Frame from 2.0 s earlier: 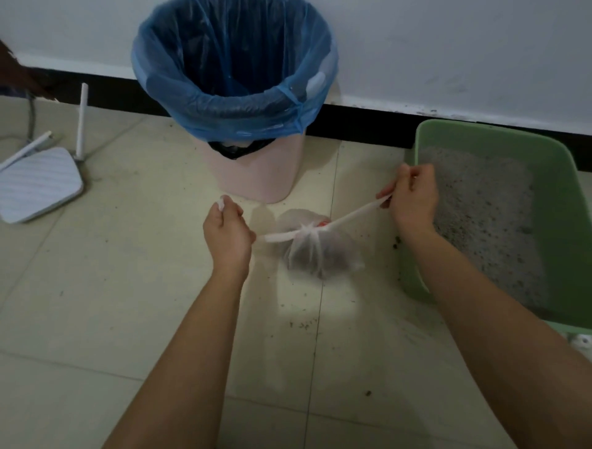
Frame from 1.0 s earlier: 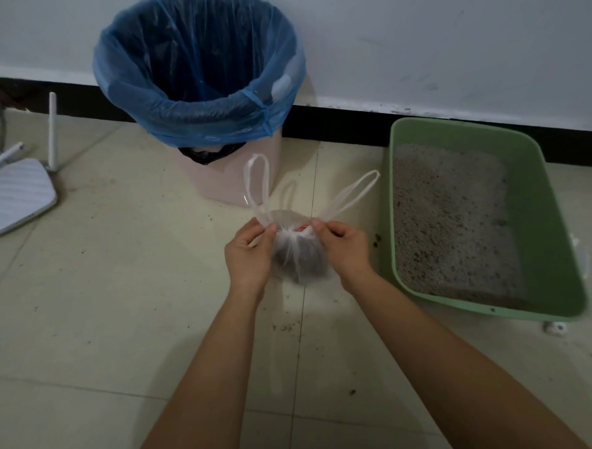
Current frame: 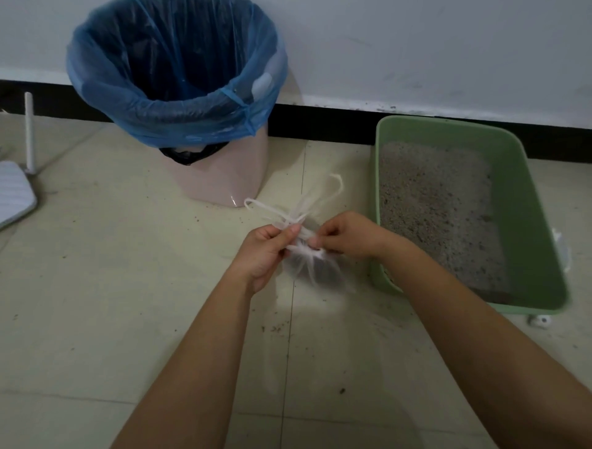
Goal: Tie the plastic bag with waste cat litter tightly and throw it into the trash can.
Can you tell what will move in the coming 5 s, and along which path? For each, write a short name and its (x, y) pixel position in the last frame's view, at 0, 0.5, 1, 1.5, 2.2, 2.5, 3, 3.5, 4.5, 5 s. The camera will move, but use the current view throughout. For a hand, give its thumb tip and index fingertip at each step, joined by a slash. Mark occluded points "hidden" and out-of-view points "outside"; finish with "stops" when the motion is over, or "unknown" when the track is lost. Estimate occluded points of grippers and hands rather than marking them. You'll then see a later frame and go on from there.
small translucent plastic bag of waste litter: (316, 261) (315, 262) (318, 261) (315, 255) (297, 256) (290, 257) (284, 265) (285, 269) (286, 262) (292, 267)
left hand: (300, 228)/(305, 231) (300, 224)/(307, 234) (298, 210)/(310, 214) (276, 222)/(276, 232) (280, 240)/(265, 241) (263, 230)/(255, 228) (270, 233)/(268, 223) (273, 235)/(267, 226) (236, 208)/(254, 203) (227, 230)/(242, 243)
right hand: (308, 243)/(313, 249) (312, 236)/(310, 231) (333, 173)/(323, 180) (339, 212)/(345, 224) (299, 244)/(294, 225) (295, 244)/(292, 222) (280, 255)/(292, 248) (295, 251)/(294, 249) (297, 226)/(301, 228) (326, 249)/(322, 238)

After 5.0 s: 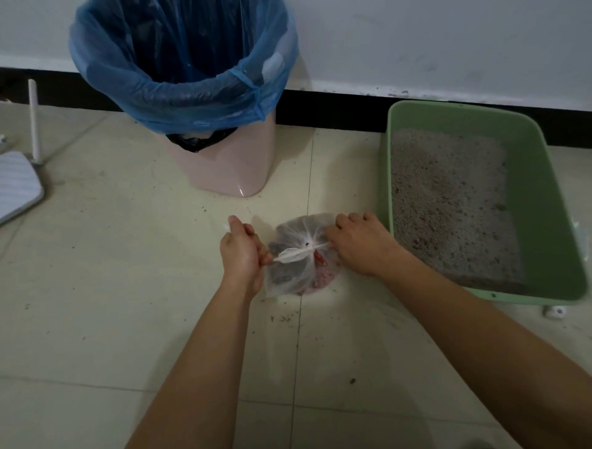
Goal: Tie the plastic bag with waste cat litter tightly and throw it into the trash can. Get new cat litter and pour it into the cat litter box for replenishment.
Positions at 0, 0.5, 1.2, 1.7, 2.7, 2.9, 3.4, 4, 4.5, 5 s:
small translucent plastic bag of waste litter: (302, 256) (323, 130) (187, 79) (205, 103) stops
left hand: (235, 219)/(252, 233) outside/(187, 32) (104, 51)/(97, 22) (79, 10)/outside unknown
right hand: (336, 239)/(332, 228) (372, 45)/(370, 55) (193, 24)/(195, 34) outside unknown

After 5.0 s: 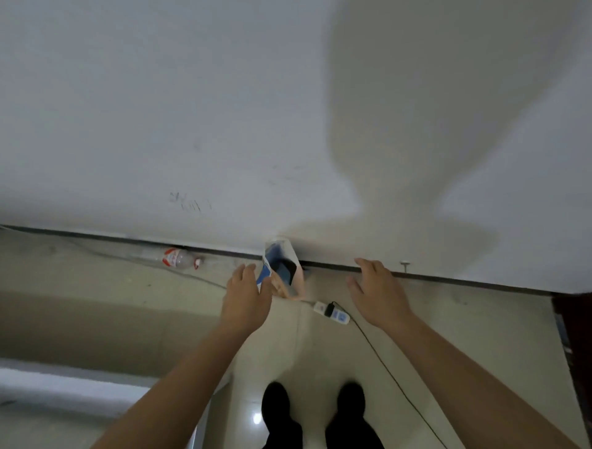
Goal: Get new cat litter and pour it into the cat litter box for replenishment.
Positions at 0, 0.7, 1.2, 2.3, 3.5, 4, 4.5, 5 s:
orange and white cat litter bag: (282, 273) (282, 272) (284, 275) outside hidden hidden outside outside
light blue plastic scoop: (281, 272) (283, 274) (285, 278) hidden hidden hidden outside outside
left hand: (266, 279)/(253, 269) (268, 281)/(269, 290) (260, 272)/(263, 287) unknown
right hand: (351, 275)/(358, 258) (305, 286)/(306, 297) (314, 274)/(307, 286) unknown

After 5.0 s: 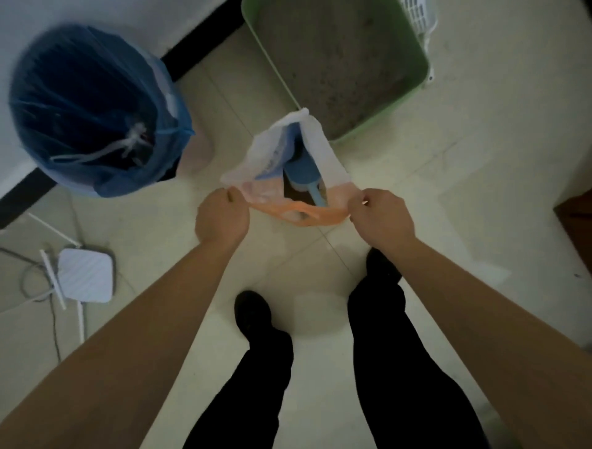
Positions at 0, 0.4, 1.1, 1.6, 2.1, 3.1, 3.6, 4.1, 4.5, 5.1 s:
orange and white cat litter bag: (294, 176) (290, 164) (292, 160) (274, 179) (294, 188) (304, 201) (301, 203) (300, 205) (290, 196) (286, 197)
light blue plastic scoop: (302, 171) (300, 171) (294, 167) (290, 164) (290, 169) (298, 175) (298, 174) (311, 178) (299, 169) (283, 165)
left hand: (227, 191)/(233, 205) (244, 157)/(252, 158) (253, 112)/(264, 115) (227, 141)/(233, 147) (254, 147)/(260, 155) (268, 170)/(254, 173) (266, 179)/(253, 177) (278, 178)/(264, 187) (286, 169)/(266, 172) (264, 145)/(248, 159)
right hand: (358, 198)/(356, 209) (309, 173)/(306, 177) (314, 181)/(320, 165) (300, 189)/(307, 181) (294, 186)/(304, 177) (320, 180)/(328, 171) (326, 180)/(328, 176) (322, 183)/(322, 184) (300, 181)/(293, 183) (302, 166)/(308, 175)

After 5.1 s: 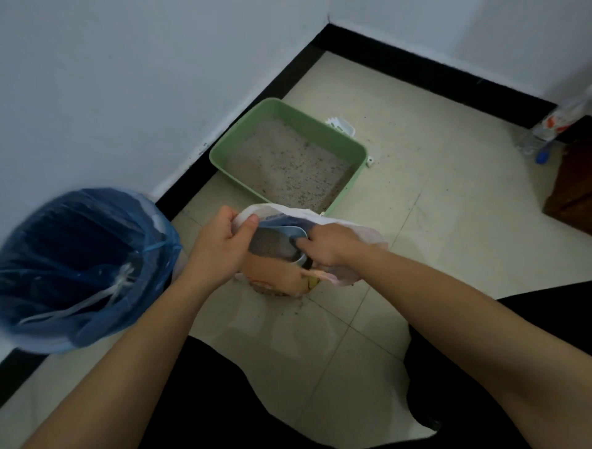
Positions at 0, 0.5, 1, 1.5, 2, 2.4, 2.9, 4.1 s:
orange and white cat litter bag: (291, 259) (293, 269) (294, 274) (288, 270) (287, 264) (290, 239) (292, 240) (290, 255)
light blue plastic scoop: (278, 244) (316, 237) (306, 252) (302, 250) (310, 237) (325, 136) (317, 162) (307, 243)
left hand: (253, 213)/(241, 231) (249, 204)/(246, 219) (249, 218)/(252, 229) (248, 211)/(253, 223) (241, 205)/(248, 213) (242, 187)/(250, 195) (234, 194)/(246, 206) (237, 208)/(240, 222)
right hand: (296, 237)/(306, 247) (360, 235)/(376, 258) (352, 248)/(372, 269) (349, 247)/(369, 267) (359, 240)/(376, 263) (376, 151)/(382, 174) (331, 192)/(334, 192) (327, 243)/(346, 241)

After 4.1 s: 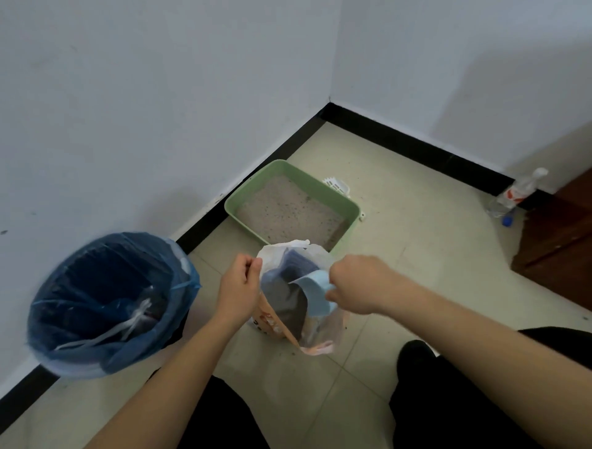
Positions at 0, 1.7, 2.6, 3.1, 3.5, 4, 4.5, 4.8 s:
orange and white cat litter bag: (298, 298) (305, 303) (289, 305) (295, 303) (297, 301) (287, 294) (279, 290) (279, 286)
light blue plastic scoop: (313, 290) (303, 295) (282, 295) (271, 294) (270, 291) (268, 285) (303, 254) (310, 217)
left hand: (257, 258)/(258, 269) (284, 273)/(283, 280) (268, 267)/(270, 275) (266, 274)/(268, 281) (275, 270)/(278, 278) (246, 249)/(251, 254) (242, 236)/(247, 245) (241, 239)/(246, 248)
right hand: (329, 291)/(343, 289) (313, 306)/(323, 298) unknown

